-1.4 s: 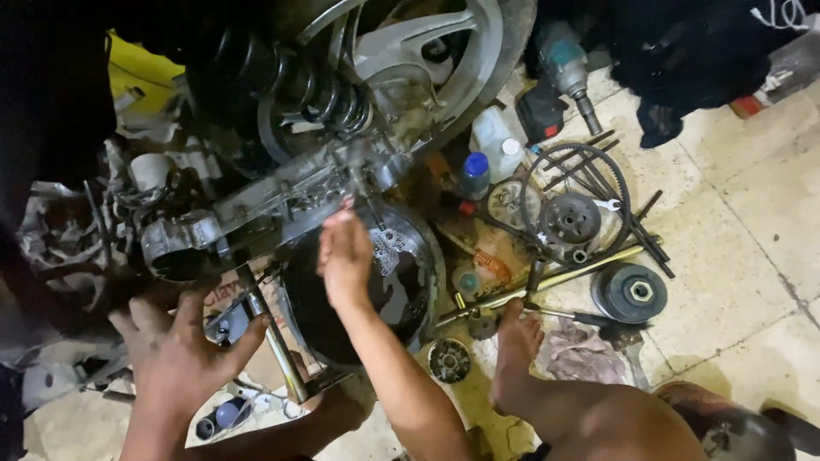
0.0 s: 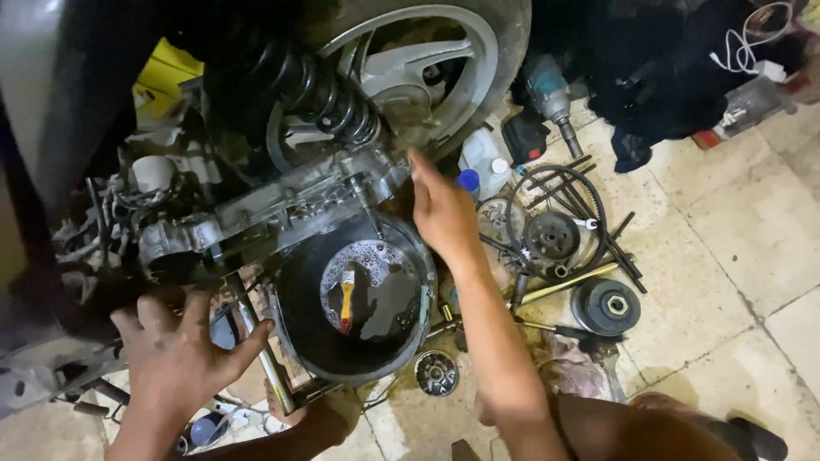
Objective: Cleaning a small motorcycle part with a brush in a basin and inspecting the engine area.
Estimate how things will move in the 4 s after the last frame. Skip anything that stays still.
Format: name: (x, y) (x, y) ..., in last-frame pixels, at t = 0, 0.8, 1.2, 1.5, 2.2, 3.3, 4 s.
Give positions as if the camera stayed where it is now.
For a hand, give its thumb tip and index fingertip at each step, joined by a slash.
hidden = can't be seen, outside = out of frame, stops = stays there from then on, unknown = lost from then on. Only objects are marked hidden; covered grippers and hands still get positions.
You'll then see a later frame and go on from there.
small thin scrubbing brush: (405, 141) (396, 133) (406, 157) (405, 175) (414, 182) (410, 179) (418, 182)
left hand: (265, 336)/(203, 298) (270, 328)/(217, 293) (265, 326)/(214, 296) (268, 325)/(216, 284) (266, 329)/(213, 288) (266, 321)/(204, 285) (269, 320)/(211, 284)
right hand: (416, 182)/(409, 148) (419, 164)/(405, 132) (419, 209)/(412, 183) (426, 218)/(418, 184) (432, 222)/(428, 189) (415, 225)/(416, 195) (422, 219)/(424, 194)

